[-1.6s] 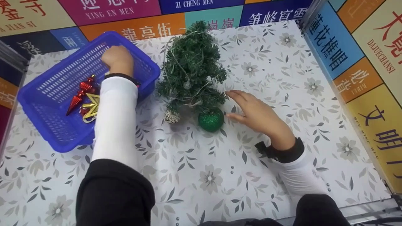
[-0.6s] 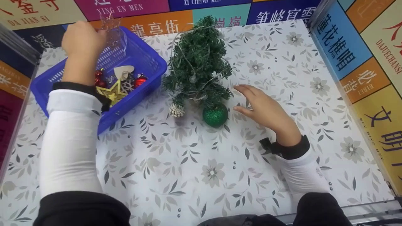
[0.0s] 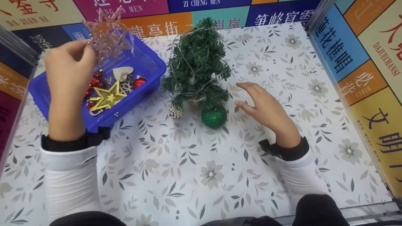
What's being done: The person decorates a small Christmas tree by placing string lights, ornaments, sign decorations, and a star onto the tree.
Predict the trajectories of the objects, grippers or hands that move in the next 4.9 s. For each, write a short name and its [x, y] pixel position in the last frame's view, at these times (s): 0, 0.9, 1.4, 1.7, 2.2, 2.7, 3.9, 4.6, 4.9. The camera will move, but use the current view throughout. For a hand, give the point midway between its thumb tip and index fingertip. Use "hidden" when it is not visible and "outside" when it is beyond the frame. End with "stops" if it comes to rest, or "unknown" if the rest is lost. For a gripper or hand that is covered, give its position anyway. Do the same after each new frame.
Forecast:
pink glitter star ornament: [108, 35] [180, 99] [215, 115] [208, 110] [201, 110] [216, 115] [255, 102] [241, 84] [228, 93]
left hand: [96, 41] [161, 103] [198, 116] [193, 112] [187, 112] [205, 117] [212, 120] [167, 101] [158, 99]
right hand: [239, 91] [229, 101] [231, 108] [235, 101] [246, 94] [255, 87] [258, 79] [247, 65] [238, 69]

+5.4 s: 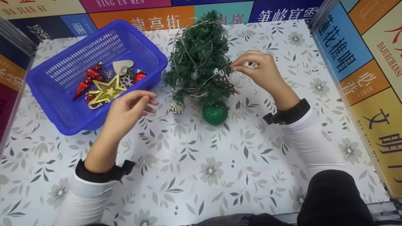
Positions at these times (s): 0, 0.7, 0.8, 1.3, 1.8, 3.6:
left hand: [158, 94] [160, 96] [161, 97] [157, 94] [113, 61] [150, 66]

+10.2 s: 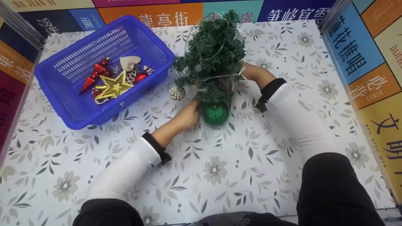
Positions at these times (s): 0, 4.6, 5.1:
pink glitter star ornament: [230, 83] [199, 82] [199, 79]
small green Christmas tree: [212, 58] [231, 57] [231, 57]
left hand: [203, 100] [212, 100] [212, 98]

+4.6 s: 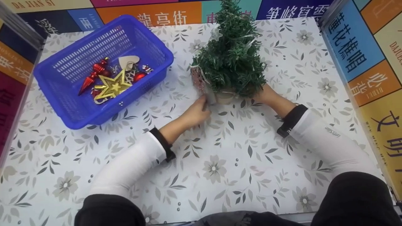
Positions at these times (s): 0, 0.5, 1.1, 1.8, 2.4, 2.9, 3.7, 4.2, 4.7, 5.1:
pink glitter star ornament: [198, 80] [196, 78] [193, 73] stops
red ribbed ball ornament: [139, 77] [139, 77] [139, 77] [139, 77] [139, 77] [139, 77] [135, 72] [132, 52] [149, 56] [174, 86]
left hand: [211, 99] [210, 96] [208, 94] [191, 92] [133, 52] [145, 70] [144, 68] [140, 44] [157, 52] [182, 81]

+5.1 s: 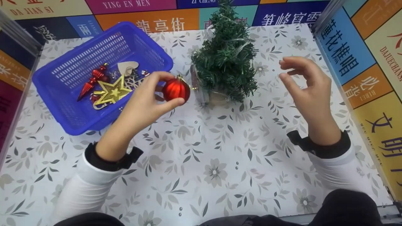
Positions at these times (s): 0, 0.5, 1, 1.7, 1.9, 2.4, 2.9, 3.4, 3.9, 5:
red ribbed ball ornament: [176, 91] [197, 112] [206, 123] [202, 130] [203, 132] [215, 113] [210, 110] [211, 113] [208, 108] [204, 101]
left hand: [183, 86] [202, 107] [211, 118] [210, 127] [210, 129] [215, 108] [214, 96] [213, 96] [208, 86] [207, 70]
right hand: [284, 65] [225, 111] [221, 119] [223, 113] [220, 112] [220, 103] [216, 94] [216, 92] [217, 85] [222, 70]

